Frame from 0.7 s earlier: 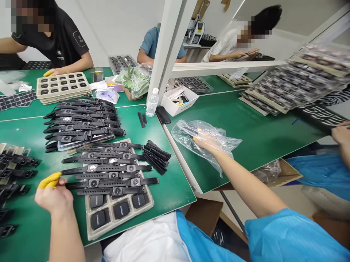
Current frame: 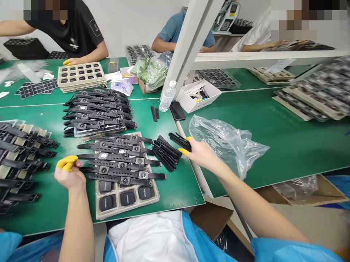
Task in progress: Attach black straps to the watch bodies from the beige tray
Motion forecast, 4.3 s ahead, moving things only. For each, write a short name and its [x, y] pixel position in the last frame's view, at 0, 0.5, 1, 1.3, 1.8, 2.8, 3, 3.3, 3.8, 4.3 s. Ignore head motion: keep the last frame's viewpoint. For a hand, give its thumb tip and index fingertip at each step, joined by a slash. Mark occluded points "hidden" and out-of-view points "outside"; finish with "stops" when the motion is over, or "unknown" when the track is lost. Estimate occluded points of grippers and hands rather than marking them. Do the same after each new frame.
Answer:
black watch strap: [180, 142] [179, 146] [170, 149] [161, 159] [146, 154] [148, 158] [144, 155] [132, 162] [140, 175] [139, 175]
black watch body: [106, 186] [106, 188] [107, 189] [102, 181] [138, 155] [136, 155] [133, 155] [116, 148] [141, 159] [140, 160]
left hand: [75, 160]/[72, 160] [100, 196]/[106, 189] [107, 190]/[104, 192] [106, 182]/[108, 178] [132, 160]/[145, 149] [138, 159]/[140, 148] [138, 156]/[135, 153] [119, 143]/[117, 142] [137, 163]/[146, 152] [140, 162]/[146, 152]
right hand: [181, 149]/[184, 145] [181, 150]/[177, 146] [173, 151]/[176, 148] [160, 151]/[158, 152] [141, 159]/[141, 164] [143, 155]/[143, 159] [142, 158]/[143, 165] [144, 156]/[148, 161] [142, 159]/[145, 166] [143, 159]/[147, 167]

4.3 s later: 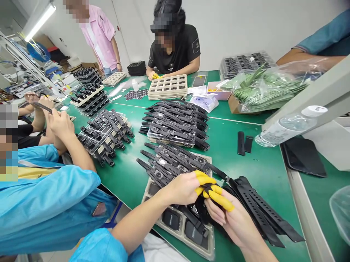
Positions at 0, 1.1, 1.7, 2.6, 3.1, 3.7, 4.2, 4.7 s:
black watch strap: [202, 205] [208, 196] [172, 199] [143, 178] stops
black watch body: [207, 188] [207, 183] [158, 188] stops
black watch body: [196, 234] [196, 234] [197, 232] [199, 229] [204, 222] [208, 183] [210, 186] [209, 189]
black watch strap: hidden hidden [280, 218] [272, 212] [266, 208] [219, 199] [222, 201] [218, 196]
left hand: [203, 189]/[217, 183] [198, 185]/[212, 172] [145, 177]/[147, 179] [195, 246]/[191, 237] [201, 223]/[197, 219] [199, 185]/[216, 179] [204, 187]/[219, 183] [205, 194]/[211, 187]
right hand: [211, 189]/[212, 201] [211, 193]/[209, 190] [172, 210]/[176, 209] unknown

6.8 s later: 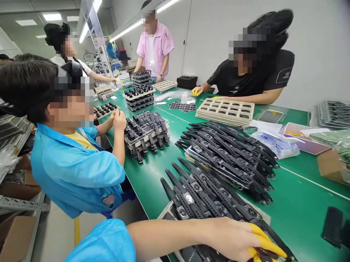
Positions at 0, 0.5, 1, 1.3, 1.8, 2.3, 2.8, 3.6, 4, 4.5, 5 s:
black watch body: [265, 255] [265, 251] [271, 259] [268, 256] [278, 245] outside outside stops
black watch strap: hidden outside outside outside outside [194, 247] [209, 247] stops
black watch body: [191, 255] [191, 255] [191, 255] [191, 255] [191, 255] [191, 250] [191, 245] [264, 217] [277, 238] [277, 245] [272, 247]
left hand: [256, 254]/[279, 254] [257, 250]/[279, 247] [265, 261]/outside [259, 261]/[266, 251] [254, 238]/[296, 233] [197, 241]/[199, 248] [191, 249]/[188, 244] [268, 224]/[268, 216] [261, 234]/[292, 242] [261, 239]/[296, 248] [264, 251]/[267, 246]

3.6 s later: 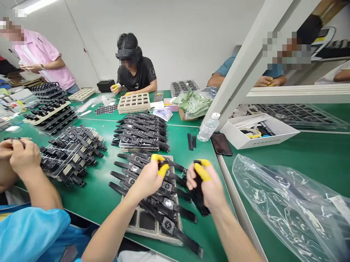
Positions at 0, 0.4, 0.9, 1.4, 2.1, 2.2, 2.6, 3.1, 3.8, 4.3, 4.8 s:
black watch body: [162, 165] [173, 171] [174, 175] [174, 177] [170, 172] [168, 170] [164, 164] [173, 171] [174, 171] stops
black watch strap: [198, 182] [180, 180] [177, 179] [176, 181] [179, 182] [178, 182] [171, 181] [178, 185] [180, 187] [181, 189] [160, 172]
left hand: [164, 168]/[164, 163] [169, 175]/[178, 168] [170, 178]/[180, 169] [173, 184]/[175, 179] [176, 176]/[174, 171] [173, 170]/[170, 167] [168, 164]/[167, 159] [165, 174]/[177, 167] [168, 173]/[178, 166] [173, 175]/[180, 170] [172, 175]/[179, 170]
right hand: [196, 164]/[196, 170] [175, 172]/[174, 181] [177, 174]/[180, 185] [176, 175]/[182, 187] [178, 172]/[179, 184] [177, 174]/[177, 186] [176, 172]/[178, 179] stops

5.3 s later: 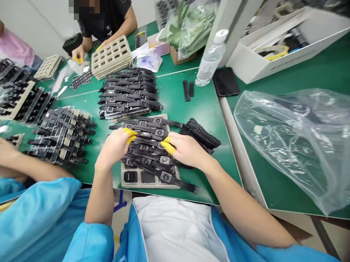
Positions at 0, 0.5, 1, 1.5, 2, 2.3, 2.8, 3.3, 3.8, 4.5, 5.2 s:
black watch body: [144, 136] [147, 179] stops
black watch strap: [121, 129] [128, 170] [131, 170] [131, 170] [131, 170] hidden hidden hidden hidden hidden hidden
black watch body: [130, 177] [130, 177] [129, 178] [122, 177] [155, 136] [159, 132] [162, 135] [164, 134] [162, 132] [122, 123] [163, 140]
black watch strap: hidden hidden [201, 129] [203, 124] [204, 121] [186, 140] [170, 146] [173, 141] [171, 141] [139, 132] [165, 159]
left hand: [132, 139]/[136, 135] [135, 173]/[136, 170] [125, 181]/[125, 184] [119, 176]/[124, 177] [161, 139]/[159, 135] [162, 135]/[162, 127] [158, 139]/[170, 130] [161, 139]/[170, 127] [160, 139]/[166, 129] [130, 117]/[125, 120] [160, 144]/[171, 133]
right hand: [163, 145]/[164, 149] [165, 186]/[164, 185] [206, 136]/[210, 135] [212, 131]/[215, 131] [212, 124]/[214, 121] [187, 122]/[187, 126] [162, 139]/[163, 145] [168, 131]/[169, 139] [167, 130]/[166, 137] [167, 134]/[169, 139] [163, 140]/[168, 149]

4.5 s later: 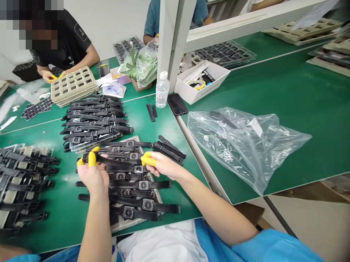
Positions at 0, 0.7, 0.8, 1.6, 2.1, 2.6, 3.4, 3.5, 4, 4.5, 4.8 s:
black watch body: [148, 205] [148, 205] [148, 205] [148, 205] hidden hidden [153, 201] [155, 200] [151, 192] [126, 233] [86, 152]
black watch body: [129, 213] [129, 213] [129, 213] [129, 213] [129, 213] [129, 213] [128, 217] [130, 216] [124, 209] [84, 255] [52, 167]
black watch body: [90, 157] [139, 165] [139, 163] [138, 165] [110, 214] [112, 223] [106, 226] [108, 227] [100, 221] outside [19, 181]
black watch strap: [112, 163] [143, 186] [142, 186] [143, 180] [82, 213] [91, 225] [82, 230] [86, 231] [81, 221] [34, 258] hidden
clear tray of strapped watches: [123, 180] [123, 180] [123, 180] [123, 180] [123, 180] [123, 180] [122, 188] [125, 189] [123, 184] [104, 201] [69, 143]
left hand: [98, 150]/[95, 152] [136, 170]/[144, 157] [136, 169]/[143, 155] [139, 170]/[140, 155] [88, 220]/[95, 215] [91, 233]/[91, 237] [97, 253]/[97, 233] [103, 251]/[102, 230] [110, 225]/[107, 224] outside [36, 185]/[31, 179]
right hand: [140, 160]/[144, 164] [137, 167]/[144, 175] [138, 166]/[146, 174] [139, 166]/[143, 169] [131, 217]/[127, 214] [129, 212]/[129, 208] [160, 146]/[162, 141] [161, 146]/[162, 141] [160, 146]/[161, 141] stops

